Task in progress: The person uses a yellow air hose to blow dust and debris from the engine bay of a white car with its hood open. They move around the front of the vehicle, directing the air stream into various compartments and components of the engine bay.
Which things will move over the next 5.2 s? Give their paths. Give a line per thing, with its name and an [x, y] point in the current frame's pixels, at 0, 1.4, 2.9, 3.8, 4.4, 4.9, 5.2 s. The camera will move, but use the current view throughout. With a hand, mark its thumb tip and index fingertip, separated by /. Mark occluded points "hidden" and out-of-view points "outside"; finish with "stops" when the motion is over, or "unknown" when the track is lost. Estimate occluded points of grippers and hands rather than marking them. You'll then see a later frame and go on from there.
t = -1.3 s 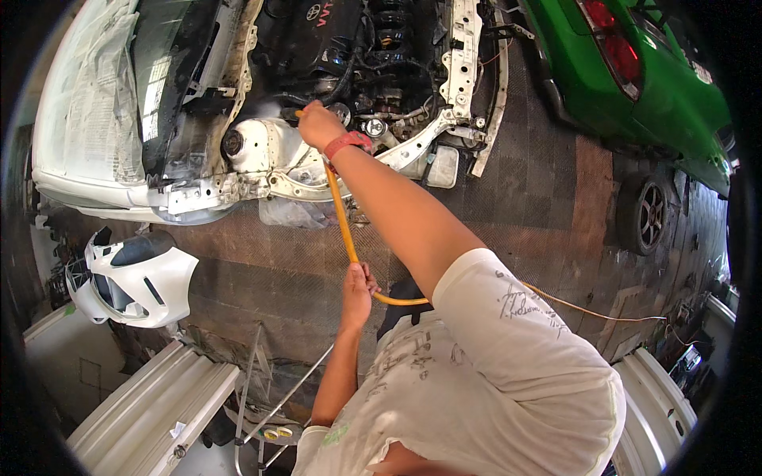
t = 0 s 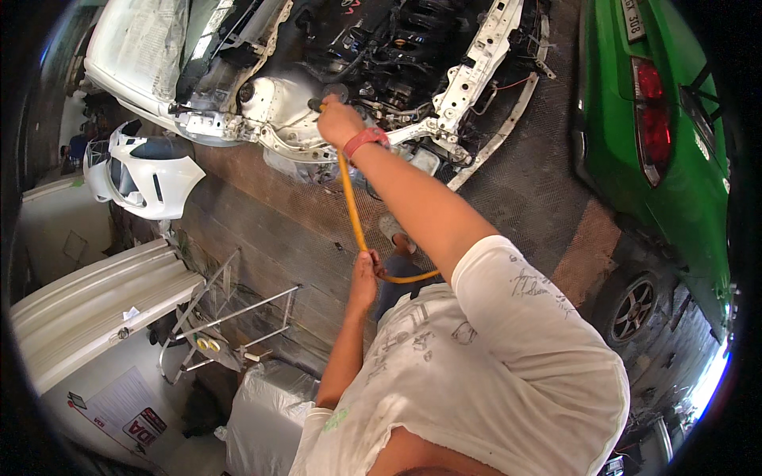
yellow hose with spray nozzle: [352, 207] [377, 240] [460, 317] [483, 274] [473, 295] [499, 317] [539, 298]
left hand: [363, 252]/[377, 261] [385, 290]/[389, 286] [381, 286]/[379, 281] [473, 275]/[475, 259] [438, 359]/[434, 359] [459, 384]/[451, 379] [497, 373]/[492, 372]
right hand: [327, 117]/[330, 110] [337, 137]/[339, 128] [439, 257]/[437, 239] [459, 198]/[455, 183] [523, 199]/[519, 190] [549, 209]/[546, 200] [597, 170]/[595, 163]

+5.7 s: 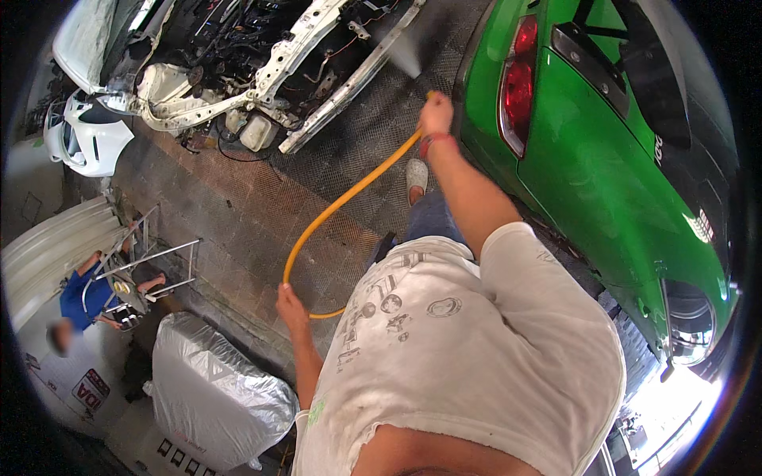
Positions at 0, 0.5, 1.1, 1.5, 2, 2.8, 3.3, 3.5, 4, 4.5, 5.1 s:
yellow hose with spray nozzle: [339, 201] [354, 173] [350, 74] [336, 43] outside outside outside outside outside [209, 65] [182, 103]
left hand: [285, 287]/[290, 290] [292, 277]/[297, 287] [287, 194]/[296, 210] [273, 153]/[278, 172] [258, 85]/[269, 102] [273, 20]/[288, 29] [279, 38]/[301, 43] [283, 31]/[303, 37] [281, 70]/[302, 78] [260, 141]/[280, 150] [251, 167]/[273, 172]
right hand: [431, 96]/[428, 96] [418, 73]/[417, 77] outside outside outside outside outside outside outside outside [128, 46]/[131, 44]

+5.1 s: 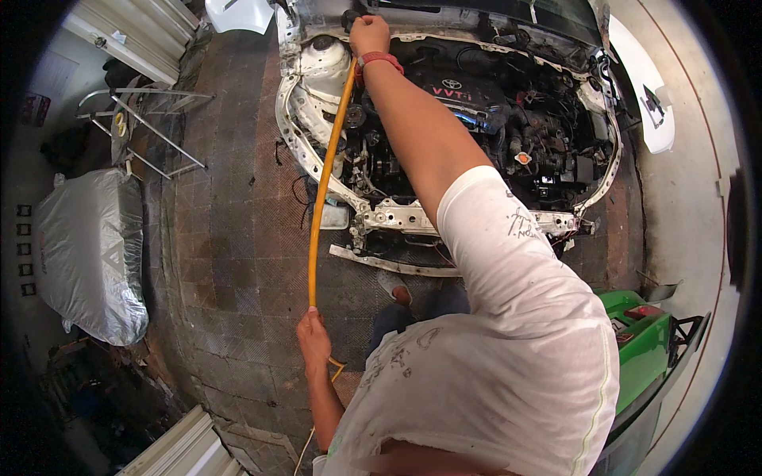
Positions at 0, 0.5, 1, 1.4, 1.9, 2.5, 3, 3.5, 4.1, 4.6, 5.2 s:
yellow hose with spray nozzle: [323, 188] [392, 164] [389, 170] [382, 171] [408, 168] [421, 177] [420, 182] [408, 169] [400, 182] [434, 157] [416, 176]
left hand: [311, 308]/[319, 326] [338, 286]/[341, 302] [338, 297]/[341, 313] [336, 297]/[340, 315] [368, 296]/[369, 311] [407, 315]/[408, 334] [415, 319]/[415, 338] [409, 324]/[414, 346] [399, 332]/[408, 350] [400, 307]/[406, 330] [365, 312]/[369, 332]
right hand: [358, 21]/[361, 22] [450, 23]/[453, 26] [430, 30]/[433, 32] [417, 25]/[425, 25] [440, 29]/[441, 30] [418, 31]/[416, 31] [407, 31]/[404, 32] outside [380, 19]/[380, 22] [475, 26]/[477, 27] [493, 34]/[497, 35]

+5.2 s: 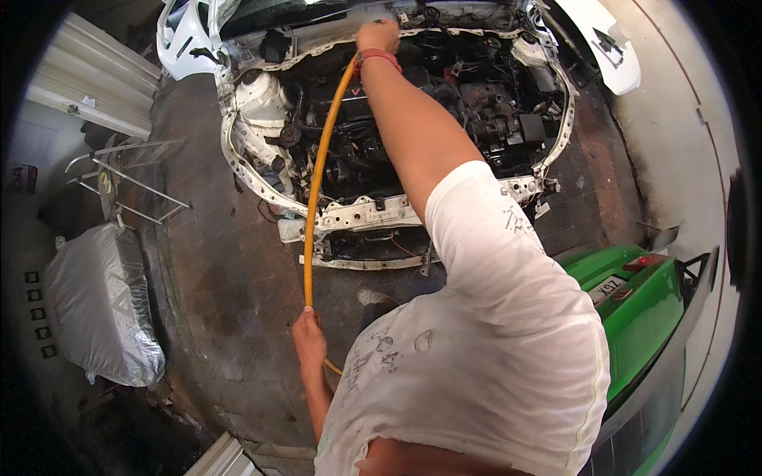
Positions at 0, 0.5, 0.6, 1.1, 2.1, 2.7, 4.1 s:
yellow hose with spray nozzle: [318, 177] [361, 170] [362, 165] [353, 153] [404, 146] [396, 143] [294, 184]
left hand: [307, 307]/[317, 326] [305, 294]/[308, 310] [306, 291]/[310, 309] [307, 291]/[313, 311] [340, 270]/[339, 292] [333, 279]/[335, 297] [290, 328]/[300, 343]
right hand: [375, 24]/[383, 22] [431, 26]/[435, 29] [428, 23]/[433, 23] [419, 27]/[420, 26] [467, 21]/[469, 23] outside [281, 21]/[286, 19]

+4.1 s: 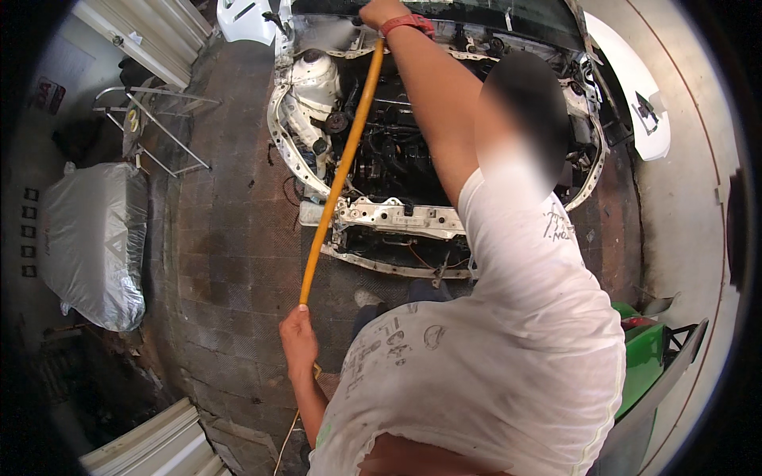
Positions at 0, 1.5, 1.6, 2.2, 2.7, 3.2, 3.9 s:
yellow hose with spray nozzle: [344, 167] [406, 154] [409, 157] [459, 163] [452, 157] [376, 164] [470, 110]
left hand: [301, 306]/[306, 324] [339, 275]/[331, 258] [344, 273]/[337, 255] [384, 252]/[379, 234] [376, 249]/[368, 234] [368, 184]/[367, 166] [454, 122]/[447, 117]
right hand: [364, 11]/[368, 10] [497, 59]/[499, 61] [502, 61]/[504, 64] [560, 83]/[560, 85] [559, 81]/[557, 80] [433, 107]/[443, 104] [531, 105]/[529, 107]

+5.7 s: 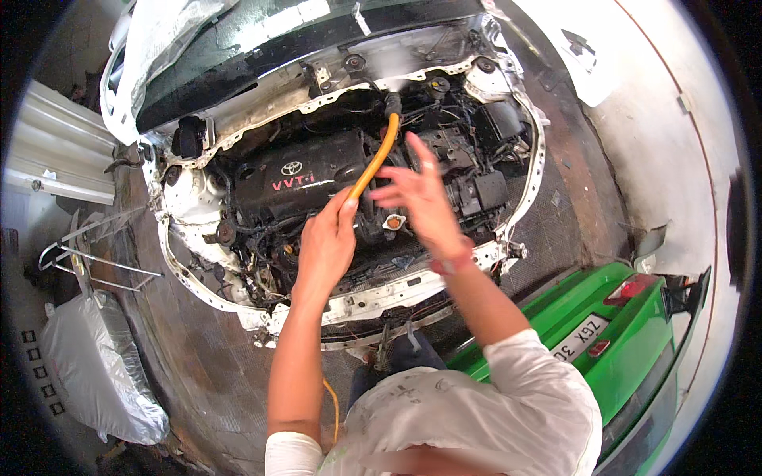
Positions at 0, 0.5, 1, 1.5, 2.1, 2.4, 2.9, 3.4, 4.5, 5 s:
yellow hose with spray nozzle: [370, 171] [322, 245] [295, 260] [338, 258] [349, 265] [325, 279] [328, 301] [374, 278] [351, 278] [321, 307]
left hand: [350, 200]/[347, 192] [312, 335]/[319, 332] [290, 406]/[297, 412] [299, 398]/[306, 407] [307, 401]/[312, 409] [299, 409]/[307, 416] [299, 411]/[305, 415] [298, 403]/[301, 407] [293, 408]/[298, 409] [283, 420]/[290, 422]
right hand: [412, 170]/[419, 142] [411, 92]/[417, 82] [375, 72]/[384, 64] [451, 75]/[459, 70] [440, 66]/[442, 60] [413, 62]/[413, 57] [471, 82]/[477, 75] [542, 68]/[537, 67] [480, 59]/[480, 59] [450, 54]/[455, 50]

